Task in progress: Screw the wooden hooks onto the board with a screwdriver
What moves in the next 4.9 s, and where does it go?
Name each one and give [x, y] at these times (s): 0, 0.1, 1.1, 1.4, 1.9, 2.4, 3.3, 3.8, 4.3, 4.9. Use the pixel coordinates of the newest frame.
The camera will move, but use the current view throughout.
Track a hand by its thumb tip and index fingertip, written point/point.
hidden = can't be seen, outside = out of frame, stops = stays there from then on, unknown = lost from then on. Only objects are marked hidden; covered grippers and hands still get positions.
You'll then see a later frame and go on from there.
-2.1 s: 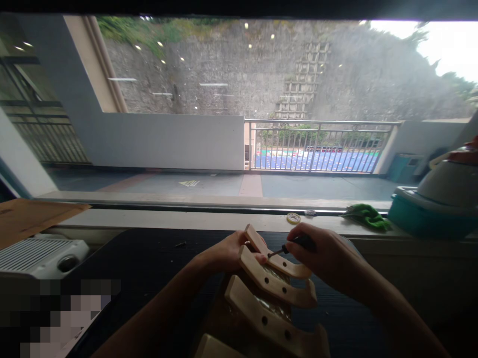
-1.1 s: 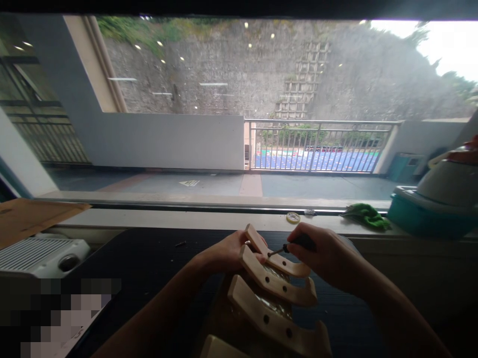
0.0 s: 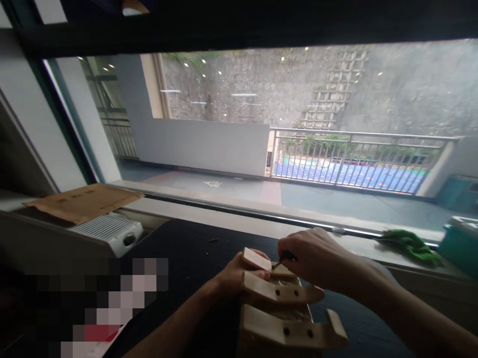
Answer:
black-handled screwdriver: [285, 257] [276, 254] [278, 249] [278, 249] [279, 251] [280, 250] [277, 252] [278, 251] [277, 252] [273, 251]
left hand: [274, 279]/[271, 266] [271, 279]/[269, 266] [271, 278]/[272, 268] [271, 277]/[273, 271] [271, 275]/[270, 274] [271, 274]/[271, 271] [273, 277]/[278, 273] stops
right hand: [292, 258]/[288, 266] [284, 253]/[279, 263] [275, 239]/[282, 245] [274, 244]/[279, 247] [278, 243]/[282, 246] [276, 241]/[283, 248] [277, 247]/[280, 253] [277, 244]/[283, 248] [275, 245]/[281, 251] [272, 245]/[277, 252]

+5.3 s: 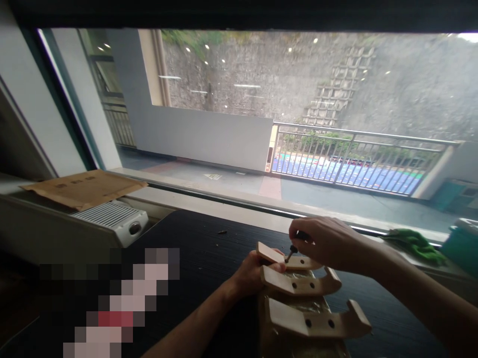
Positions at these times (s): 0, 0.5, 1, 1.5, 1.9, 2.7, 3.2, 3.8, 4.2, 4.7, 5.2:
left hand: [292, 271]/[295, 265] [290, 272]/[291, 268] [289, 268]/[292, 265] [293, 271]/[298, 263] [290, 269]/[291, 265] [290, 268]/[286, 271] [287, 268]/[287, 263] [290, 268]/[288, 268] stops
right hand: [295, 240]/[299, 247] [292, 232]/[299, 241] [288, 236]/[293, 241] [294, 237]/[300, 246] [291, 226]/[303, 240] [292, 236]/[299, 244] [287, 232]/[296, 239] [293, 237]/[300, 245] [294, 234]/[302, 243] [290, 229]/[297, 237] [293, 236]/[297, 244]

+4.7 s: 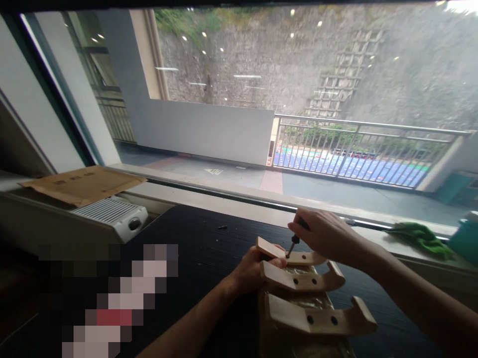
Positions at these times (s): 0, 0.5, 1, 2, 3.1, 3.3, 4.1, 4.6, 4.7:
right hand: [290, 224]/[298, 232] [294, 231]/[298, 239] [294, 227]/[305, 237] [293, 234]/[300, 243] [299, 232]/[303, 241] [304, 243]/[302, 246] [299, 243]/[299, 244] [297, 232]/[303, 238] [298, 233]/[304, 238]

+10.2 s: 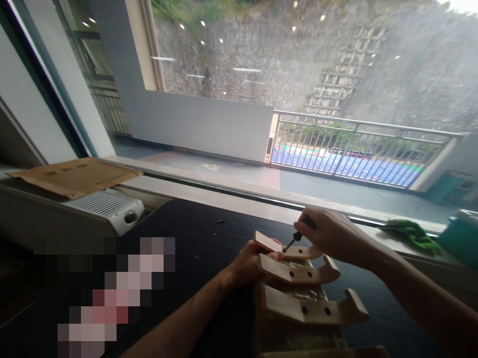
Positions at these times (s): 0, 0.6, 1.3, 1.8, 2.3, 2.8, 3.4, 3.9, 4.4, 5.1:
right hand: [296, 224]/[302, 233] [293, 227]/[296, 232] [295, 234]/[299, 240] [297, 227]/[301, 235] [298, 232]/[301, 238] [298, 230]/[302, 236] [296, 230]/[302, 238] [299, 234]/[304, 240] stops

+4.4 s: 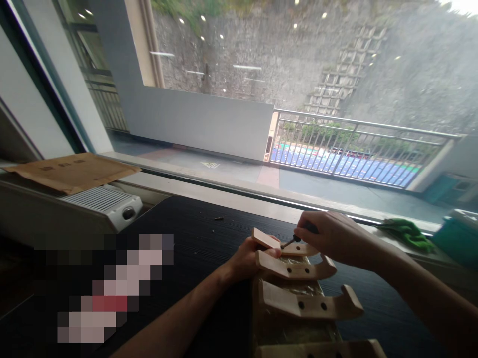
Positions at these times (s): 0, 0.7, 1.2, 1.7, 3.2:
board with wooden hooks: [296, 291] [296, 291] [295, 290] [295, 291] [325, 292]
left hand: [283, 253]/[285, 251] [284, 254]/[284, 250] [283, 253]/[284, 250] [282, 254]/[284, 251] [284, 271]/[286, 252]
right hand: [298, 231]/[303, 239] [298, 230]/[300, 235] [293, 225]/[297, 232] [291, 234]/[294, 241] [296, 225]/[296, 231]

